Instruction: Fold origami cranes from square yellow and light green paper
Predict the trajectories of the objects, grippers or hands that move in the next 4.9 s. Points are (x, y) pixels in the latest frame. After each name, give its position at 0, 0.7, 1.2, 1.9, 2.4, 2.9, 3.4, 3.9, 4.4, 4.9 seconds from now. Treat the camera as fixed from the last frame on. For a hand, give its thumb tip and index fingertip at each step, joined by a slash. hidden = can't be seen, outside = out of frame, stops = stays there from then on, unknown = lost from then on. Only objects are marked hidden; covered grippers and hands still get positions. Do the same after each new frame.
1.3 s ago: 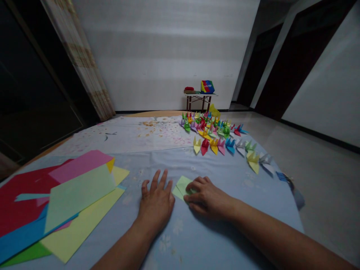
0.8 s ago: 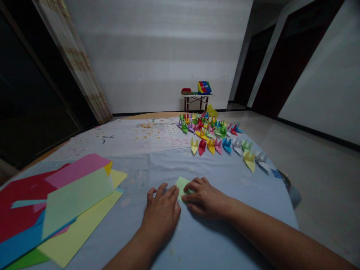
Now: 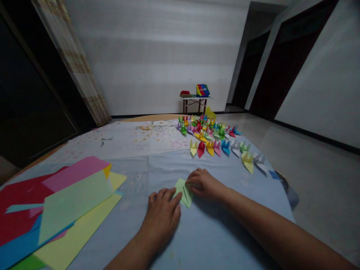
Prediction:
left hand: (178, 206)/(184, 194) (174, 195)/(171, 186) (181, 188)/(178, 184) (184, 183)/(182, 185) (184, 184)/(180, 183) (182, 181)/(182, 186) (186, 186)/(182, 181) (184, 185)/(185, 185) (183, 182)/(186, 183) (186, 184)/(186, 189)
right hand: (190, 189)/(185, 186) (186, 190)/(185, 182) (186, 190)/(183, 177) (185, 184)/(184, 182) (186, 184)/(184, 184) (186, 185)/(184, 186) (186, 184)/(186, 186) (188, 184)/(187, 187) (188, 182)/(189, 186) (185, 184)/(187, 187)

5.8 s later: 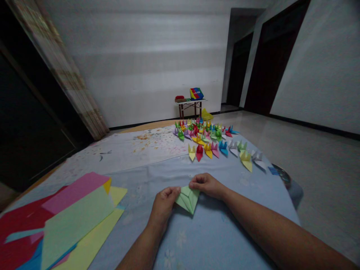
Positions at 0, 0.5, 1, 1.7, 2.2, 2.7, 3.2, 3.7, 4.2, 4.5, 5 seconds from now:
folded light green origami paper: (188, 199) (186, 199) (187, 199) (185, 200) (183, 203) (184, 194) (180, 194) (182, 182) (186, 190) (183, 198) (182, 201)
left hand: (181, 188)/(184, 191) (180, 192)/(182, 192) (182, 191)/(182, 192) (180, 193)/(182, 198) (179, 194)/(181, 199) (175, 189)/(175, 184) (177, 189)/(169, 180) (177, 187)/(175, 180) (185, 184)/(182, 178) (179, 188)/(176, 182) (176, 190)/(169, 180)
right hand: (190, 187)/(191, 190) (186, 187)/(189, 187) (188, 187)/(190, 188) (188, 197)/(191, 201) (187, 194)/(190, 199) (186, 181)/(189, 185) (185, 184)/(186, 187) (189, 182)/(188, 181) (193, 180)/(190, 170) (188, 185)/(185, 182) (185, 190)/(183, 189)

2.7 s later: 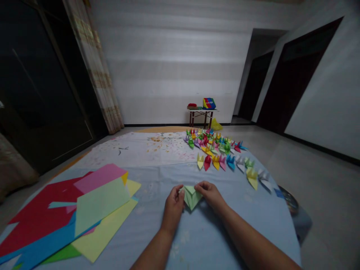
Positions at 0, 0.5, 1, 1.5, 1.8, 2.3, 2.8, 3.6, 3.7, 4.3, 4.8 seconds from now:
folded light green origami paper: (191, 197) (188, 196) (191, 185) (195, 193) (191, 200) (189, 203) (189, 203) (194, 205) (195, 205) (194, 206) (192, 206)
left hand: (185, 190)/(185, 187) (187, 190)/(179, 182) (187, 189)/(185, 183) (195, 188)/(192, 182) (189, 191)/(185, 185) (186, 192)/(179, 182) (189, 192)/(189, 191) (193, 208)/(195, 201) (193, 209)/(195, 201) (194, 213)/(196, 202) (193, 219)/(196, 202)
right hand: (194, 186)/(196, 190) (193, 187)/(194, 191) (197, 187)/(196, 186) (201, 186)/(200, 176) (196, 189)/(193, 186) (193, 193)/(190, 192) (193, 193)/(193, 197) (203, 201)/(198, 196) (207, 203)/(198, 199) (203, 203)/(198, 203) (196, 202)/(197, 200)

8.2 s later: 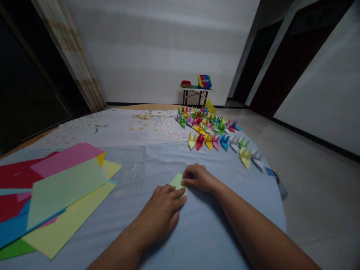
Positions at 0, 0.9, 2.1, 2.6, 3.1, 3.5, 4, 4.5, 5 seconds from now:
left hand: (178, 213)/(192, 202) (179, 211)/(192, 196) (174, 199)/(180, 200) (176, 201)/(182, 191) (178, 200)/(182, 191) (171, 198)/(176, 189) (171, 190)/(174, 190) (175, 184)/(173, 185) (176, 183)/(175, 184)
right hand: (182, 183)/(185, 180) (185, 177)/(188, 177) (185, 179)/(188, 178) (184, 178)/(187, 178) (180, 190)/(180, 185) (181, 205)/(179, 193) (184, 197)/(180, 195) (184, 193)/(181, 194) (185, 185)/(179, 182)

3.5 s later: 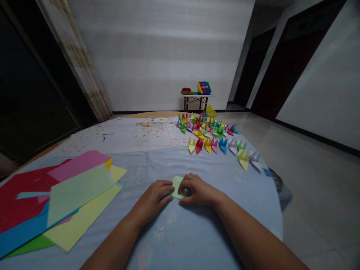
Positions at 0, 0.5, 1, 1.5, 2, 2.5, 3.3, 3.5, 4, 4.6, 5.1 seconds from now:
left hand: (172, 198)/(177, 190) (172, 190)/(175, 191) (176, 185)/(174, 187) (176, 184)/(176, 185) (178, 183)/(179, 184) (179, 184)/(179, 184) (184, 194)/(182, 189) stops
right hand: (182, 205)/(180, 194) (184, 197)/(181, 195) (184, 193)/(181, 194) (185, 186)/(179, 184) (185, 188)/(181, 180) (185, 189)/(183, 184) (185, 188)/(183, 186) unknown

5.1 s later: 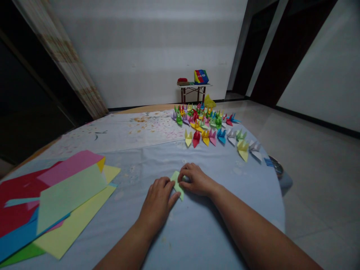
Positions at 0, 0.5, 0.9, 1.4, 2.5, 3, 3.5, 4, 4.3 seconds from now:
left hand: (179, 194)/(178, 184) (178, 195)/(178, 184) (178, 195)/(177, 184) (180, 200)/(176, 186) (183, 213)/(179, 194) (183, 217)/(180, 196) (183, 215)/(181, 195) (183, 215)/(183, 195) (187, 219)/(183, 197)

